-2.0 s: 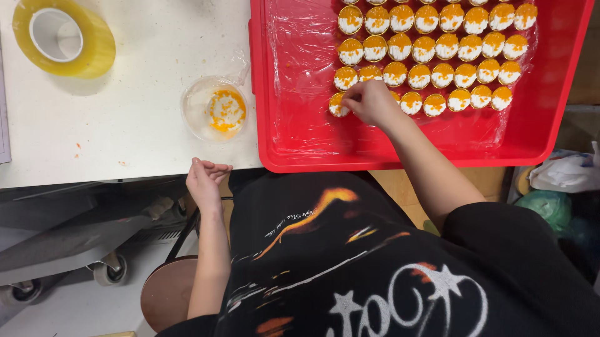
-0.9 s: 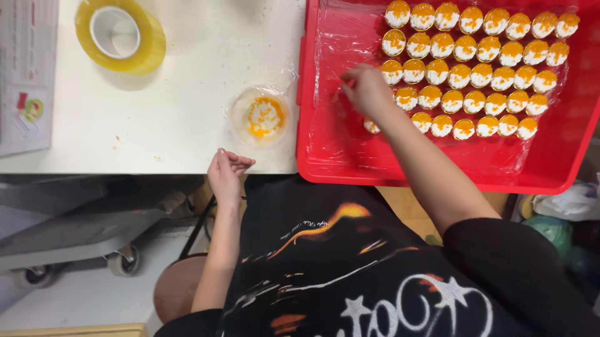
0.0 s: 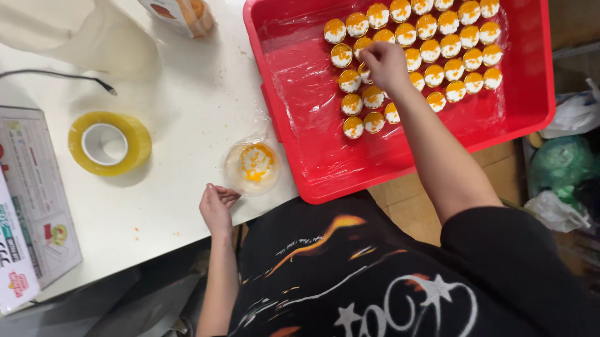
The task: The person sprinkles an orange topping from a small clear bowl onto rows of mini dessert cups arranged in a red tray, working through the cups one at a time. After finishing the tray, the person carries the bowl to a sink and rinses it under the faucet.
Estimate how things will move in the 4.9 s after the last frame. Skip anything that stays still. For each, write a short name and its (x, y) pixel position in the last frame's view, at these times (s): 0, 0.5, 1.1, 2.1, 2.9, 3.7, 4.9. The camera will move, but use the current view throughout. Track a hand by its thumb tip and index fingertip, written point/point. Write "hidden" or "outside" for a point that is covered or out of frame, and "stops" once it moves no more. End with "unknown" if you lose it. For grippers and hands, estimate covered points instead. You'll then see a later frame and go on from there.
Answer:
small clear plastic bowl: (252, 168) (252, 168) (252, 168) (260, 171) (235, 173) (305, 161) (391, 105)
left hand: (208, 185)/(224, 191) (215, 203)/(233, 206) (235, 180)/(240, 187) (241, 176)/(240, 191) (217, 194)/(222, 206) (288, 187)/(297, 201) (371, 129)/(366, 144)
right hand: (362, 54)/(362, 56) (347, 51)/(350, 52) (270, 159)/(264, 154) (245, 190)/(245, 194) (423, 27)/(423, 30) (427, 45)/(421, 46) (373, 119)/(372, 113)

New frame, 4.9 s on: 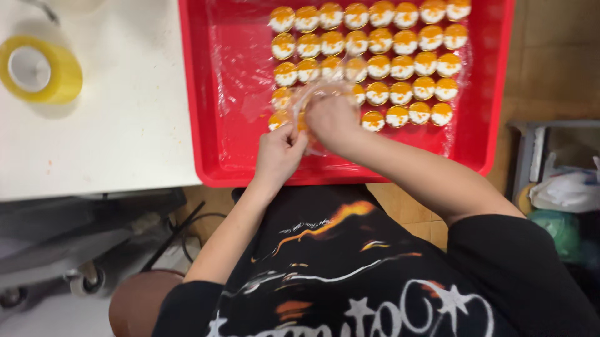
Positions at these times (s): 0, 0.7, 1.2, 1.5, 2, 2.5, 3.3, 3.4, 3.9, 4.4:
small clear plastic bowl: (325, 112) (318, 118) (312, 125) (312, 126) (311, 126) (324, 116) (339, 118) (339, 121) (320, 126) (314, 126)
left hand: (302, 133)/(293, 148) (290, 129)/(282, 146) (283, 139)/(278, 157) (284, 141)/(278, 158) (283, 140)/(276, 157) (301, 134)/(295, 151) (312, 130)/(301, 145) (312, 132)/(302, 149) (294, 139)/(285, 156) (287, 139)/(280, 158)
right hand: (319, 126)/(322, 120) (361, 122)/(361, 116) (442, 66)/(443, 64) (448, 60)/(448, 58) (451, 81)/(450, 79) (413, 92)/(414, 85) (311, 132)/(310, 129) (328, 129)/(328, 124) (414, 93)/(415, 91) (411, 92)/(413, 90)

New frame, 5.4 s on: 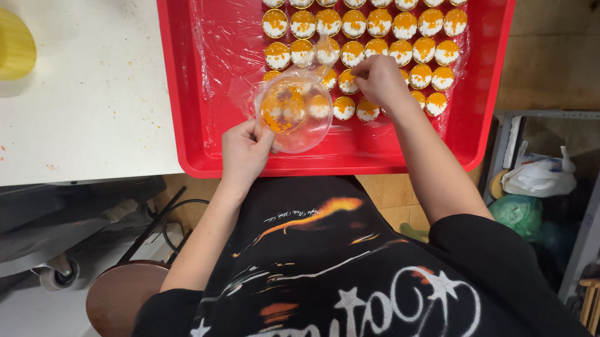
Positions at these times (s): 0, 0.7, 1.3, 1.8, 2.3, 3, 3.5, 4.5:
small clear plastic bowl: (294, 112) (313, 97) (306, 109) (276, 108) (269, 108) (265, 109) (271, 109) (311, 106)
left hand: (269, 127)/(262, 146) (293, 115)/(284, 129) (282, 125)/(272, 144) (252, 126)/(252, 143) (248, 127)/(245, 145) (241, 128)/(241, 144) (248, 125)/(246, 144) (284, 119)/(273, 136)
right hand: (354, 79)/(354, 74) (296, 116)/(302, 111) (298, 117)/(296, 112) (354, 108)/(355, 107) (338, 105)/(339, 103) (377, 88)/(379, 89) (395, 103)/(396, 103) (399, 94)/(396, 84)

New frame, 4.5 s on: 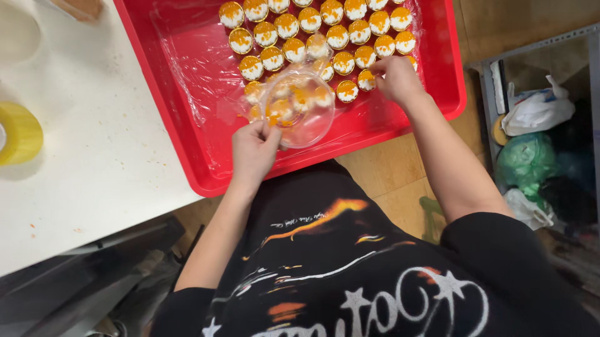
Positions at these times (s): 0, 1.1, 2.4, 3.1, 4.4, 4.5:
small clear plastic bowl: (297, 108) (297, 122) (305, 114) (314, 111) (320, 107) (321, 108)
left hand: (276, 126)/(271, 145) (272, 136)/(263, 151) (283, 131)/(281, 148) (297, 129)/(289, 147) (302, 126)/(299, 145) (303, 127)/(299, 147)
right hand: (377, 74)/(371, 67) (324, 132)/(320, 121) (390, 78)/(391, 76) (315, 126)/(320, 118) (407, 78)/(407, 76) (408, 77)/(407, 77)

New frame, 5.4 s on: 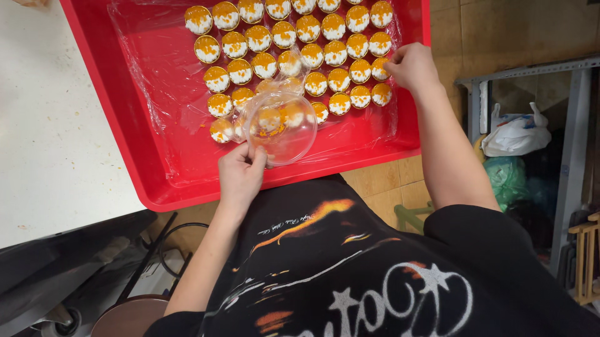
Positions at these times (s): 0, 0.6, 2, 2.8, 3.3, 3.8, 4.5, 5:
small clear plastic bowl: (281, 127) (280, 125) (197, 134) (192, 142) (190, 146) (192, 150) (193, 153) (193, 161)
left hand: (262, 147)/(258, 166) (262, 143)/(257, 160) (181, 158)/(185, 175) (178, 168)/(189, 178) (178, 170)/(186, 186) (178, 173)/(186, 191) (180, 177)/(187, 195) (180, 185)/(188, 199)
right hand: (391, 66)/(396, 66) (289, 133)/(288, 125) (301, 57)/(304, 60) (286, 63)/(285, 61) (261, 60)/(262, 58) (265, 55)/(266, 55) (241, 63)/(247, 61) (249, 86)/(245, 83)

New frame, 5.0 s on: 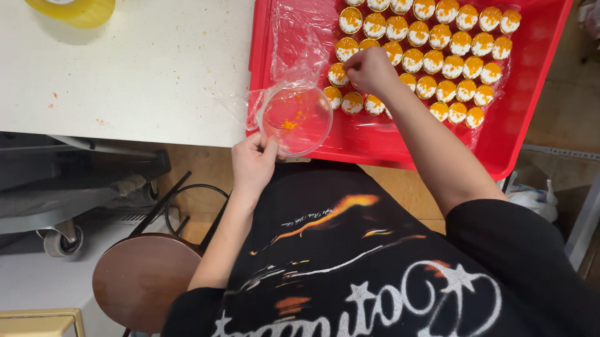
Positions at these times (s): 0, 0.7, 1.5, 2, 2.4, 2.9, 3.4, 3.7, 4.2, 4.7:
small clear plastic bowl: (295, 119) (324, 107) (310, 106) (287, 98) (291, 103) (305, 105) (306, 106) (311, 108) (341, 113) (333, 127)
left hand: (274, 136)/(275, 153) (299, 124)/(290, 140) (284, 116)/(276, 132) (262, 113)/(258, 132) (266, 115)/(261, 134) (278, 115)/(273, 132) (279, 116)/(273, 134) (284, 119)/(279, 137) (314, 123)/(301, 137) (313, 136)/(300, 150)
right hand: (351, 73)/(346, 69) (305, 112)/(306, 109) (355, 100)/(355, 108) (338, 102)/(339, 104) (375, 93)/(376, 95) (378, 109)/(380, 112) (386, 108)/(385, 107) (393, 101)/(392, 94) (316, 123)/(323, 120) (302, 138)/(302, 134)

